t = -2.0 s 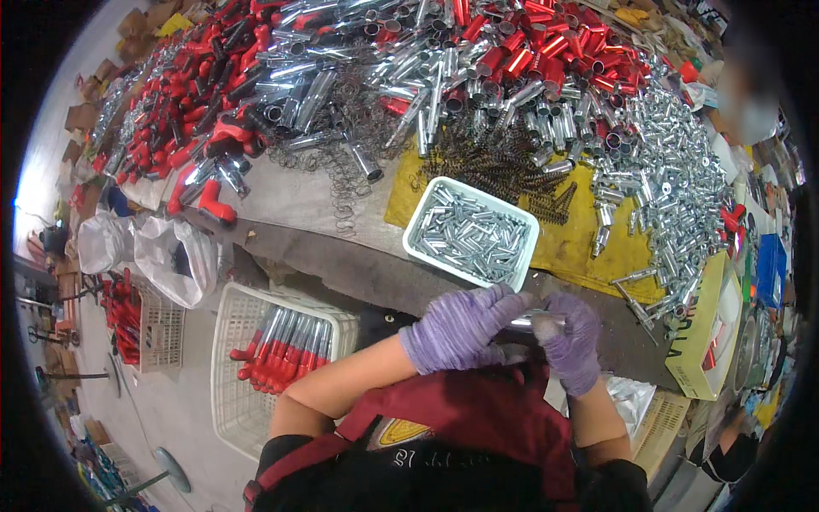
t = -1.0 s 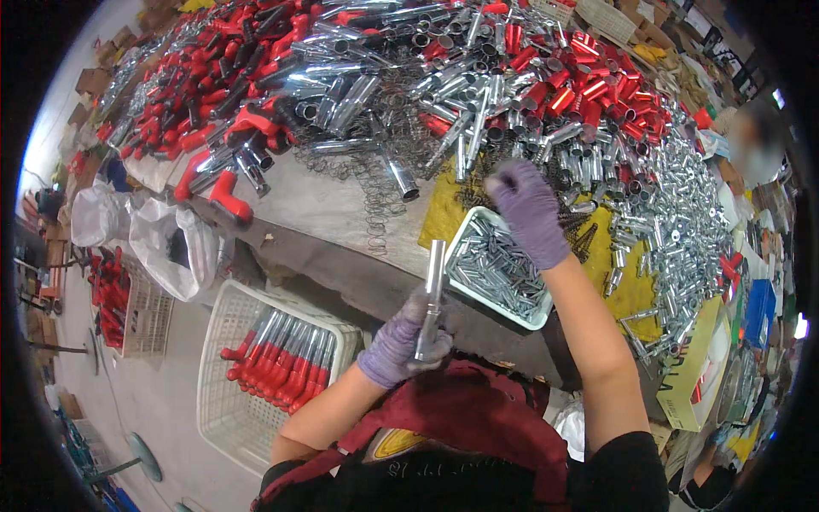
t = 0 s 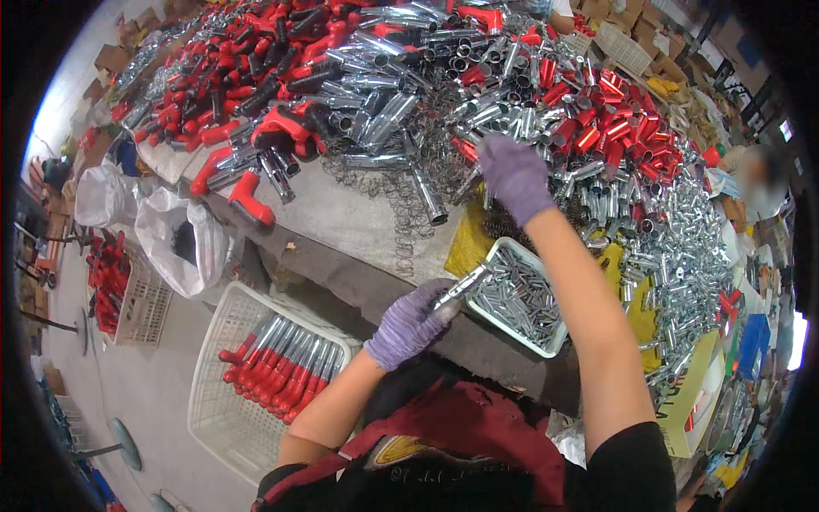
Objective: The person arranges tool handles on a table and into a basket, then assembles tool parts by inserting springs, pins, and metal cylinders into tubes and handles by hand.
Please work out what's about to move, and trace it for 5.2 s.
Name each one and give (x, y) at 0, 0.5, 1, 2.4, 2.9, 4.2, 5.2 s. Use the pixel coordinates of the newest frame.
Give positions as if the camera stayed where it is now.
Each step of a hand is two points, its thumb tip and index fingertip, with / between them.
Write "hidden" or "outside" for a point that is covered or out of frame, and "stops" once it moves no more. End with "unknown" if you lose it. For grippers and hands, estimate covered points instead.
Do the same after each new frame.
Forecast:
slim chrome inner cylinder: (461, 289) (470, 284) (455, 275) (468, 294) (498, 337) hidden hidden
wide chrome outer tube: hidden hidden (542, 210) (568, 270) (619, 306) (506, 333) (507, 381)
left hand: (457, 305)/(457, 289) (459, 305)/(458, 288) (451, 292)/(449, 277) (454, 307)/(462, 294) (480, 328)/(495, 340) (501, 361)/(501, 344) (501, 400)/(504, 365)
right hand: (486, 157)/(494, 153) (528, 120)/(535, 112) (546, 213)/(540, 195) (556, 288)/(539, 258) (642, 299)/(647, 264) (529, 292)/(524, 281) (527, 383)/(531, 355)

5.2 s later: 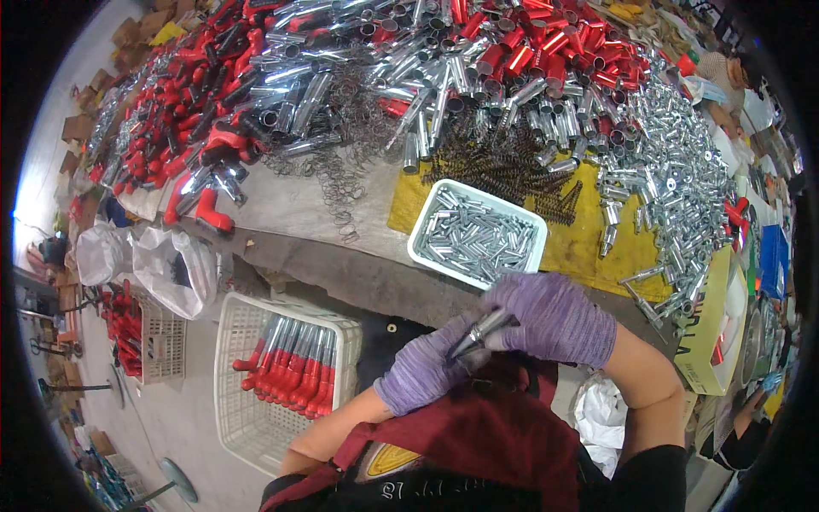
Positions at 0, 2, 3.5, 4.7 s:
wide chrome outer tube: (476, 335) (480, 368) (425, 271) (287, 355)
red metal sleeve with lettering: hidden (503, 330) (464, 252) (277, 331)
dark coil spring: hidden hidden (469, 228) (262, 309)
left hand: (480, 358)/(476, 319) (494, 350)/(505, 343) (454, 289)/(438, 249) (299, 333)/(285, 325)
right hand: (492, 335)/(492, 302) (505, 359)/(490, 324) (458, 250)/(468, 218) (219, 226)/(224, 197)

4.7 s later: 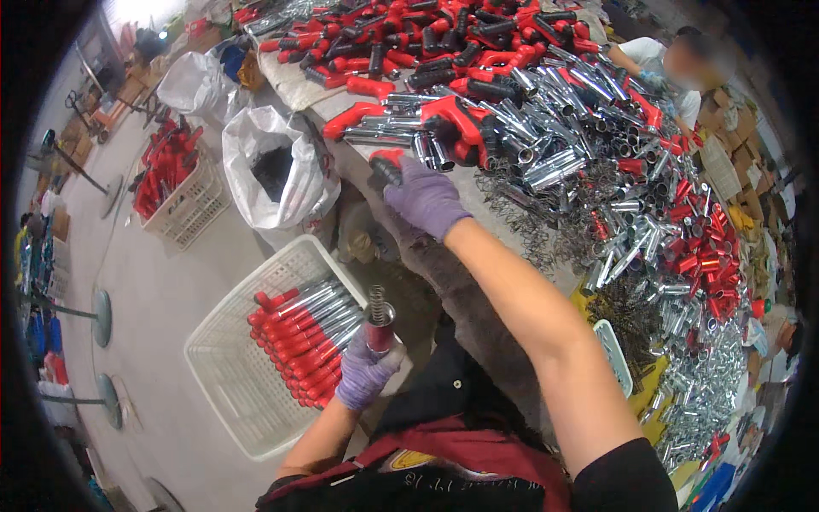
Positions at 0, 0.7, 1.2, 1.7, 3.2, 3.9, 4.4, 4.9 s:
wide chrome outer tube: (374, 361) (543, 365) (543, 385) (547, 386) (558, 409) (539, 409) (543, 402) (525, 416)
red metal sleeve with lettering: (379, 333) (571, 376) (567, 398) (571, 399) (577, 425) (569, 431) (565, 439) (541, 437)
red pistol-grip handle: (389, 164) (671, 413) (632, 425) (633, 422) (629, 455) (603, 459) (583, 480) (564, 473)
left hand: (403, 351)/(391, 333) (551, 395)/(562, 359) (545, 411)/(562, 375) (548, 408)/(560, 381) (563, 420)/(578, 405) (538, 418)/(555, 401) (540, 414)/(553, 403) (523, 426)/(546, 417)
right hand: (390, 192)/(408, 166) (650, 441)/(672, 396) (617, 440)/(623, 414) (615, 440)/(624, 408) (617, 461)/(617, 443) (601, 468)/(599, 449) (577, 487)/(575, 476) (573, 487)/(588, 472)

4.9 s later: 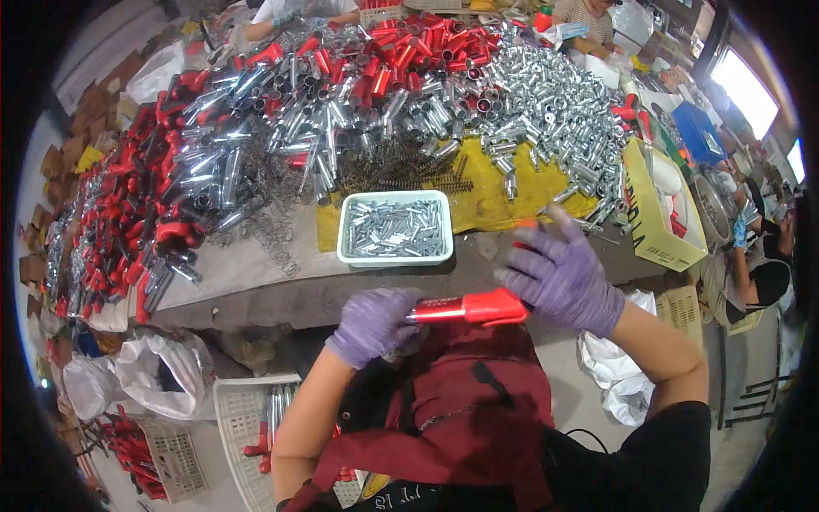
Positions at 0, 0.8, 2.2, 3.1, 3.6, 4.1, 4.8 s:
wide chrome outer tube: (399, 315) (397, 252) (446, 286) stops
red metal sleeve with lettering: (439, 310) (415, 328) hidden hidden hidden hidden hidden
red pistol-grip handle: (499, 305) (427, 346) hidden hidden hidden hidden hidden
grooved steel nozzle: (511, 187) hidden (449, 261) (444, 266) (435, 271) (446, 250) (435, 278)
left hand: (413, 321)/(416, 295) (422, 274)/(413, 264) (457, 307)/(449, 283) stops
right hand: (507, 308)/(502, 282) (491, 193)/(508, 179) (463, 267)/(457, 247) (463, 253)/(453, 243) (466, 276)/(447, 254) (465, 252)/(452, 242) (465, 284)/(449, 256)

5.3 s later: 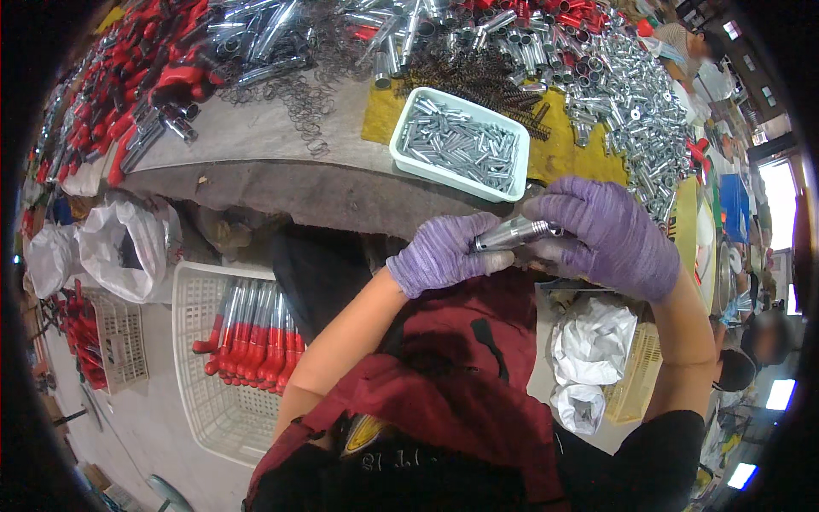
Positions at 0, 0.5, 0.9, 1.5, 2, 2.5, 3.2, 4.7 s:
wide chrome outer tube: (494, 238) (487, 248) (486, 243) (483, 234) (475, 236) (476, 235) (486, 241) (487, 244)
grooved steel nozzle: (532, 229) (538, 238) (541, 224) (561, 208) (575, 216) (571, 218) (537, 218) (527, 230)
right hand: (542, 257)/(536, 211) (532, 271)/(526, 217) (542, 258)/(534, 203) (571, 191)/(546, 196) (587, 196)/(567, 203) (587, 218)/(589, 206) (529, 233)/(531, 207) (546, 256)/(536, 215)

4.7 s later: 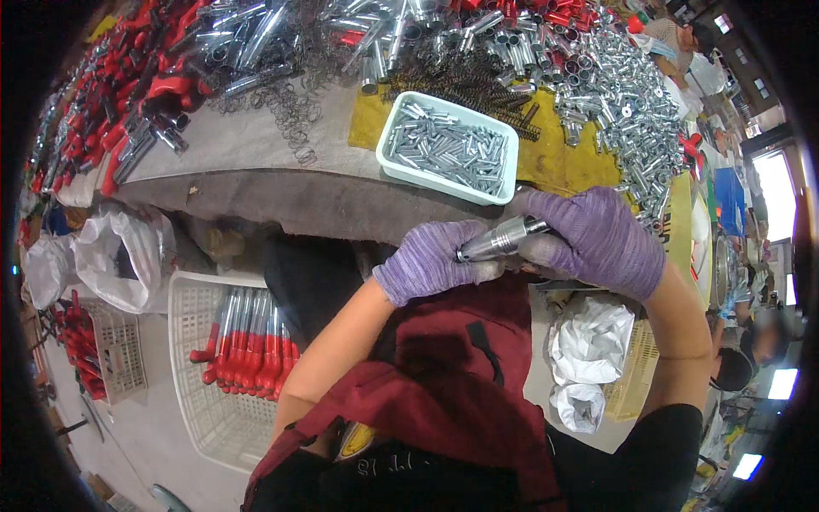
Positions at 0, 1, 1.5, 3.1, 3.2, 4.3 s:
wide chrome outer tube: (479, 247) (475, 261) hidden (455, 301) (455, 303) hidden
red pistol-grip handle: hidden hidden hidden (367, 309) (369, 308) (464, 307)
grooved steel nozzle: (518, 232) (514, 256) hidden (484, 294) (482, 297) hidden
left hand: (493, 274)/(484, 240) (490, 286)/(483, 247) (486, 396)/(504, 367) (461, 303)/(452, 287) (459, 305)/(449, 289) (459, 326)/(465, 317)
right hand: (538, 258)/(526, 217) (511, 287)/(500, 239) (501, 411)/(476, 389) (460, 315)/(477, 283) (460, 321)/(474, 282) (464, 324)/(470, 298)

